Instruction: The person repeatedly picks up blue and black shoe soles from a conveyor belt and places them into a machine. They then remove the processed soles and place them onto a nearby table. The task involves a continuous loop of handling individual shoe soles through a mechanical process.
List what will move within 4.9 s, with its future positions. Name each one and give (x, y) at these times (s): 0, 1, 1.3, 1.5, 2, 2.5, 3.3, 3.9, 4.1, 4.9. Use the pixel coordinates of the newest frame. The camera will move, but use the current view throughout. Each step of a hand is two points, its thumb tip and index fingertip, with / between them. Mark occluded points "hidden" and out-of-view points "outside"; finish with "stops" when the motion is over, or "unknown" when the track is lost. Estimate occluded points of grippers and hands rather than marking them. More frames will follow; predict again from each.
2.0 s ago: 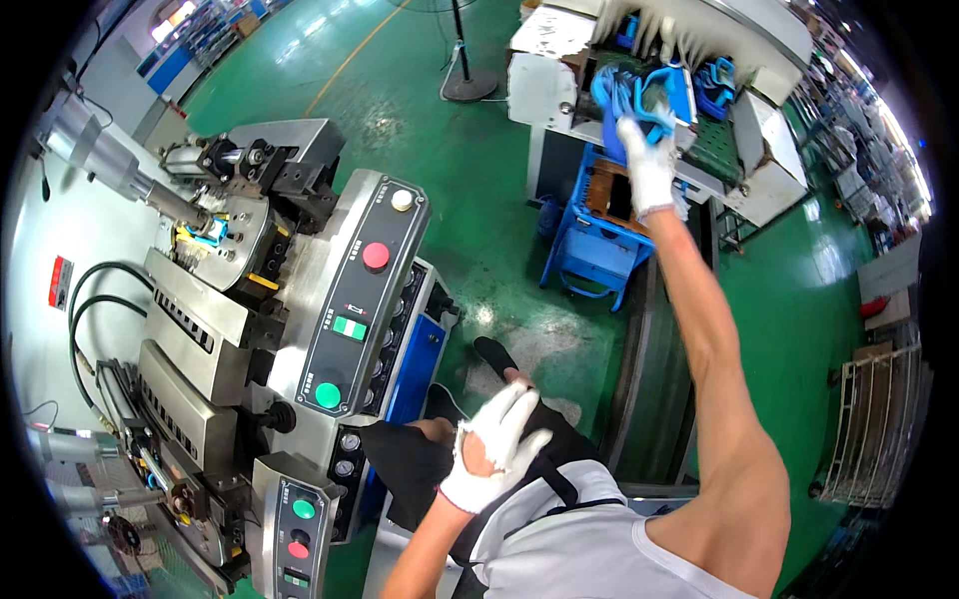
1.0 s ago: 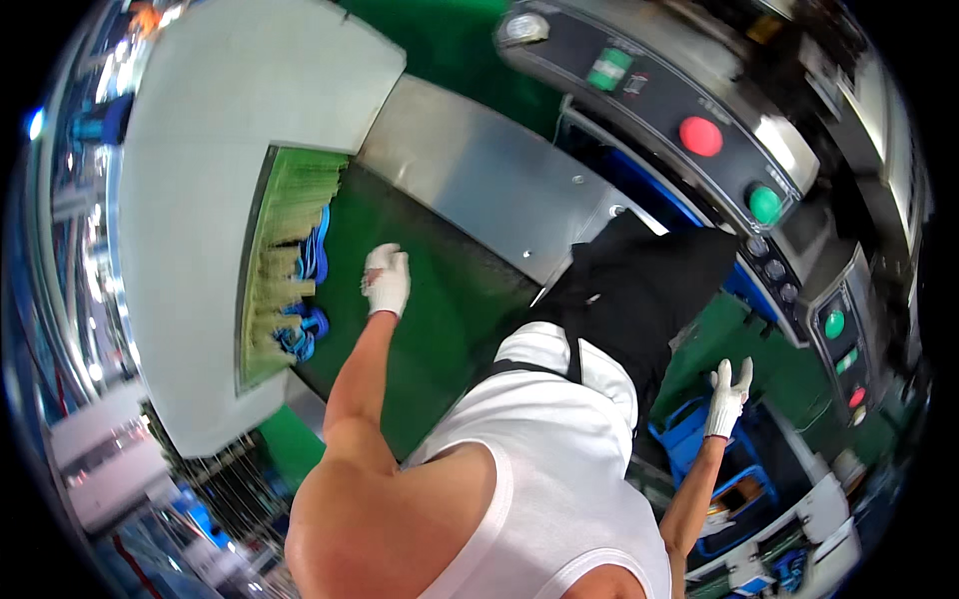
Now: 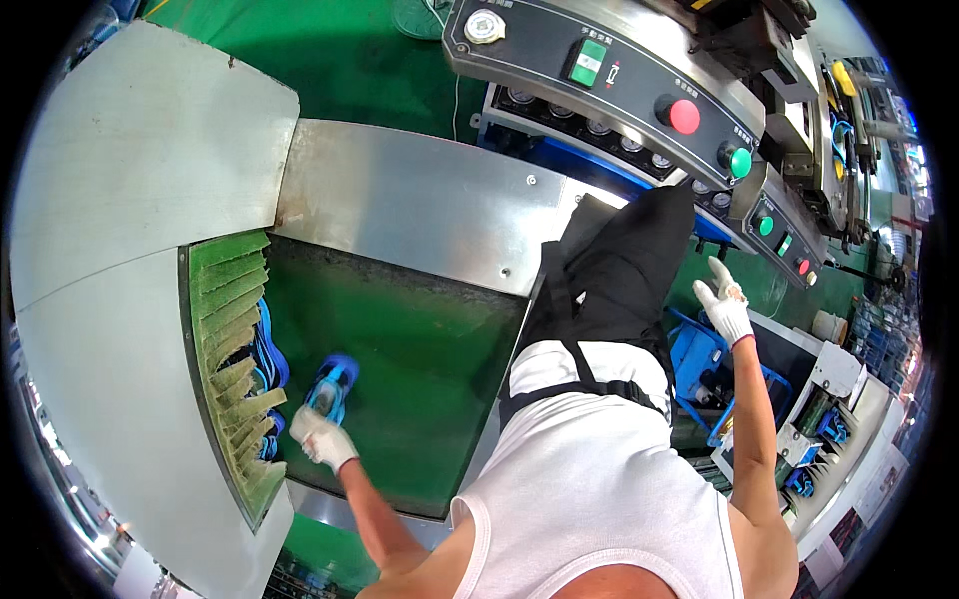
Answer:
blue and black sneaker: (842, 142) (842, 142) (842, 142) (814, 121) (890, 197) (730, 257) (755, 257) (824, 406) (846, 502) (793, 481)
blue and black sneaker: (327, 395) (763, 326) (749, 336) (749, 331) (775, 324) (850, 140) (862, 142) stops
left hand: (308, 407)/(305, 408) (827, 286)/(862, 268) (840, 138)/(842, 107) (832, 109)/(832, 93) (895, 165)/(903, 159) (665, 291)/(695, 291) (646, 281)/(681, 283) (759, 352)/(779, 361) (768, 473)/(788, 488) (678, 337)/(692, 323)
right hand: (699, 286)/(713, 258) (732, 342)/(730, 317) (715, 373)/(704, 334) (717, 372)/(702, 335) (751, 366)/(750, 350) (862, 148)/(857, 155) (772, 195)/(797, 174) (685, 382)/(734, 367) (744, 431)/(756, 453) (779, 478)/(768, 486)

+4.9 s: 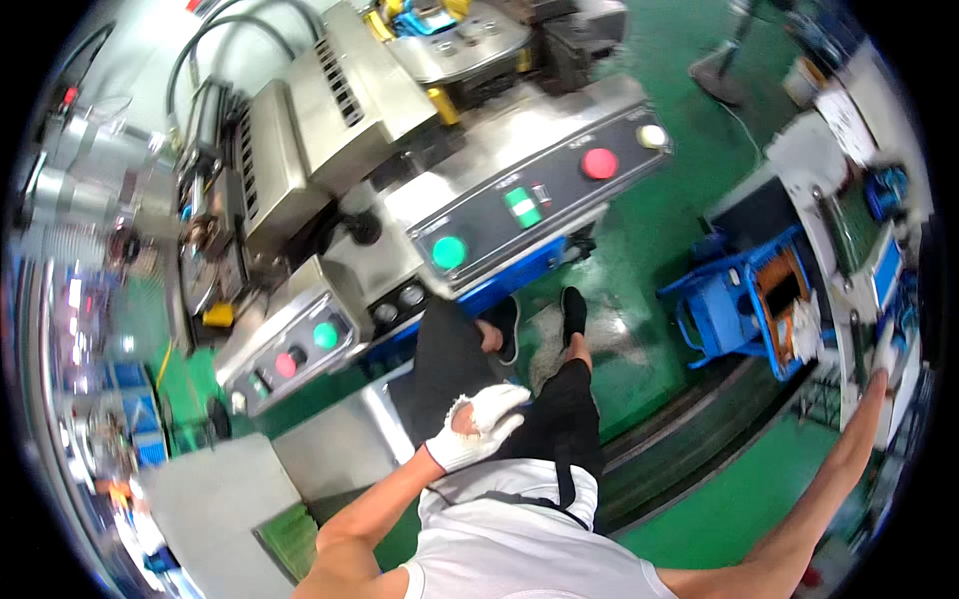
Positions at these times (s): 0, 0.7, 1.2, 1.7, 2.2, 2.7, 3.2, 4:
blue and black sneaker: (193, 218) (193, 218) (193, 218) (193, 218) (247, 221) (169, 264) (292, 467) (309, 456)
blue and black sneaker: hidden (344, 554) (369, 544) (357, 460) (523, 362) (457, 347) (208, 256) (257, 204)
left hand: (519, 422)/(524, 398) (335, 532)/(324, 535) (369, 539)/(360, 548) (317, 458)/(291, 419) (260, 208)/(231, 195) (174, 269)/(152, 258) (320, 476)/(300, 470) (344, 473)/(321, 468)
right hand: (894, 319)/(894, 332) (635, 329)/(647, 296) (602, 300)/(608, 268) (385, 394)/(374, 415) (512, 387)/(498, 352) (491, 416)/(495, 338) (205, 250)/(213, 243) (235, 222)/(257, 194)

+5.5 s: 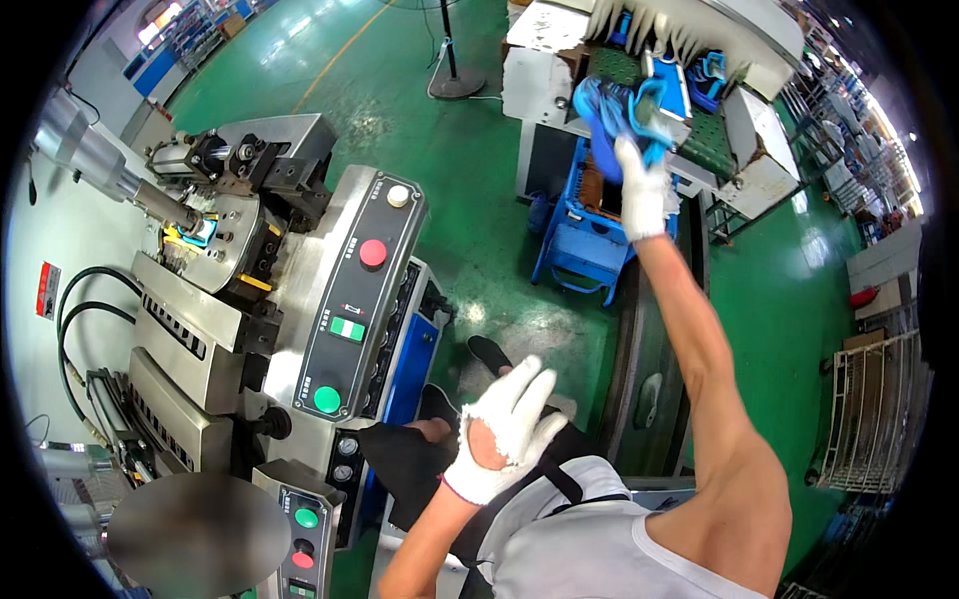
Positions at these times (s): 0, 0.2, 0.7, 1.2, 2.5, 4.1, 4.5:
blue and black sneaker: (620, 120) (615, 71) hidden hidden (622, 40) stops
blue and black sneaker: (195, 229) (195, 229) (195, 229) (195, 229) (195, 229) (270, 387) (405, 509)
blue and black sneaker: hidden hidden hidden outside outside (408, 275) (216, 243)
left hand: (552, 422)/(545, 377) (511, 448)/(494, 417) (439, 525)/(421, 516) outside outside (270, 424)/(261, 410) (442, 529)/(424, 509)
right hand: (615, 143)/(627, 138) (604, 72)/(620, 80) (562, 178)/(571, 174) (479, 337)/(470, 301) outside/(420, 597) (457, 296)/(462, 274) (217, 235)/(237, 197)

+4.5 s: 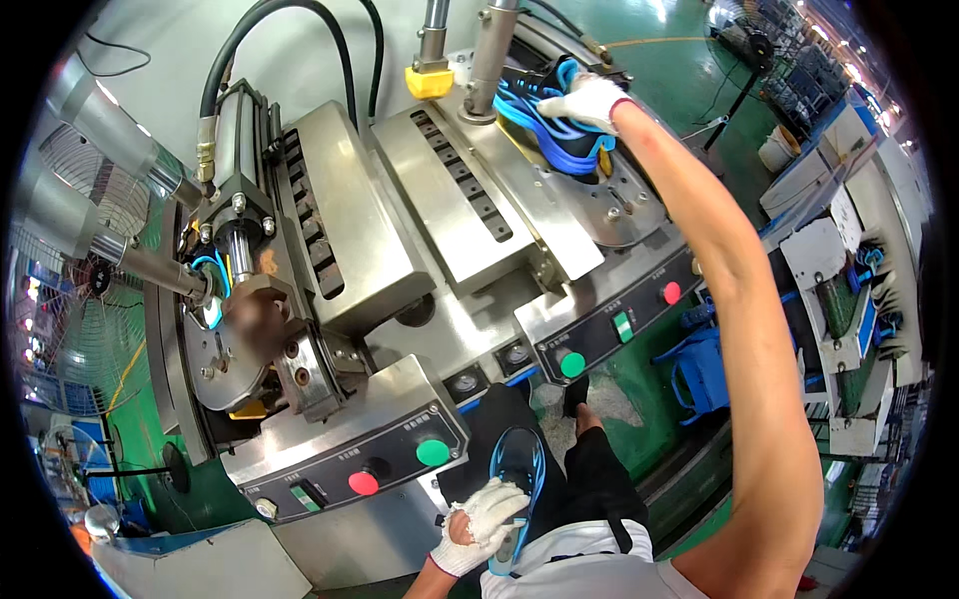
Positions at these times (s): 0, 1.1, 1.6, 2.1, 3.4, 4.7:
blue and black sneaker: (514, 491) (520, 491) (704, 478) (863, 409) (877, 332) (877, 332)
blue and black sneaker: (213, 288) (213, 288) (213, 288) (213, 288) (213, 288) (267, 298)
blue and black sneaker: (551, 117) (554, 92) stops
left hand: (517, 525)/(524, 500) (490, 491)/(498, 474) (717, 476)/(730, 461) (729, 520)/(764, 492) outside (266, 290)/(219, 265)
right hand: (541, 108)/(571, 97) (537, 388)/(554, 327) (640, 525)/(703, 464) (853, 414)/(855, 415) (670, 393)/(680, 367) (598, 465)/(564, 433)

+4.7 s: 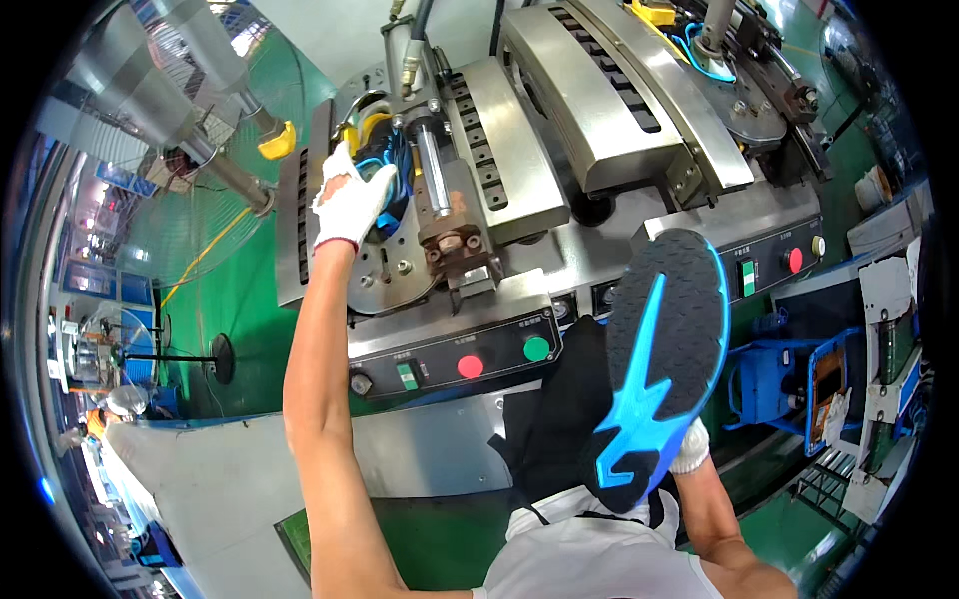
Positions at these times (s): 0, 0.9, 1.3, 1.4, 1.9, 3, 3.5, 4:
blue and black sneaker: (385, 183) (338, 451) (381, 463) (383, 461) (402, 470) (833, 443) (908, 339) (919, 329)
left hand: (387, 175)/(341, 145) (345, 471)/(319, 461) (411, 483)/(388, 475) (413, 486)/(389, 478) (428, 480)/(395, 465) (794, 493)/(838, 465) (656, 457)/(674, 432) (603, 442)/(608, 419)
right hand: (666, 416)/(640, 379) (530, 329)/(521, 304) (380, 151)/(391, 138) (384, 156)/(397, 143) (353, 288)/(364, 230) (771, 468)/(797, 444) (905, 330)/(903, 358) (840, 349)/(847, 346)

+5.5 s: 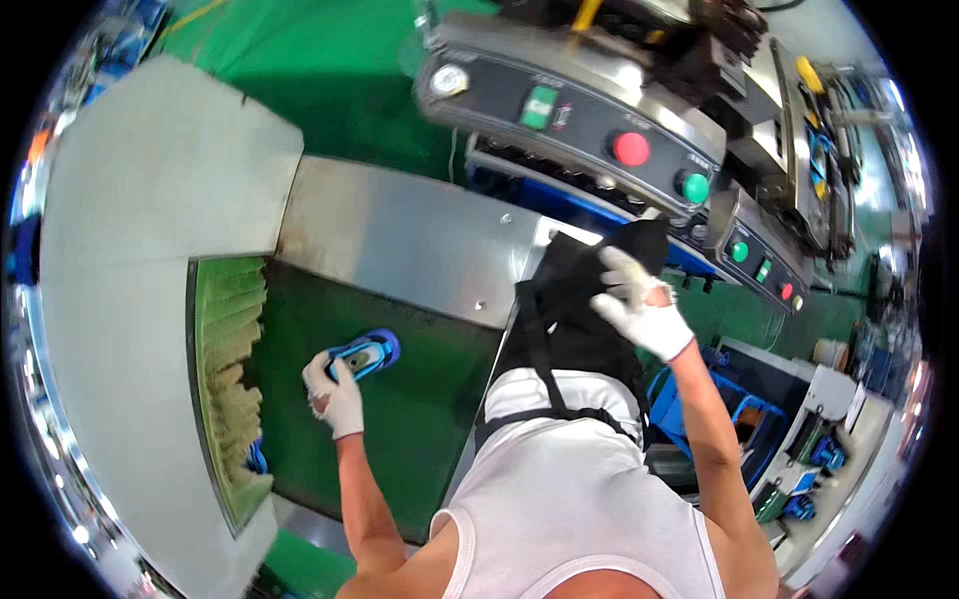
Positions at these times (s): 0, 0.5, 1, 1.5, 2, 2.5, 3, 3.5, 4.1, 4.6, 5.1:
blue and black sneaker: (818, 156) (818, 156) (818, 156) (802, 147) (827, 263) (673, 281) (676, 276) (701, 336) (793, 516) (779, 516) (796, 504)
blue and black sneaker: (357, 359) (638, 260) (727, 361) (710, 352) (799, 313) (802, 143) (823, 141) (823, 141) (823, 141) (823, 141) hidden
left hand: (335, 364)/(322, 359) (636, 326)/(657, 303) (823, 163)/(822, 127) (821, 119)/(820, 110) (787, 257)/(807, 265) (621, 317)/(655, 314) (610, 317)/(646, 314) (646, 313)/(671, 310) (734, 521)/(760, 533) (655, 405)/(678, 395) (616, 318)/(621, 300)
right hand: (597, 306)/(604, 258) (616, 318)/(625, 294) (706, 393)/(704, 382) (689, 386)/(691, 383) (783, 336)/(782, 332) (800, 136)/(812, 142) (794, 162)/(814, 155) (691, 281)/(736, 258) (736, 487)/(737, 496) (770, 509)/(761, 511) (726, 434)/(732, 435)

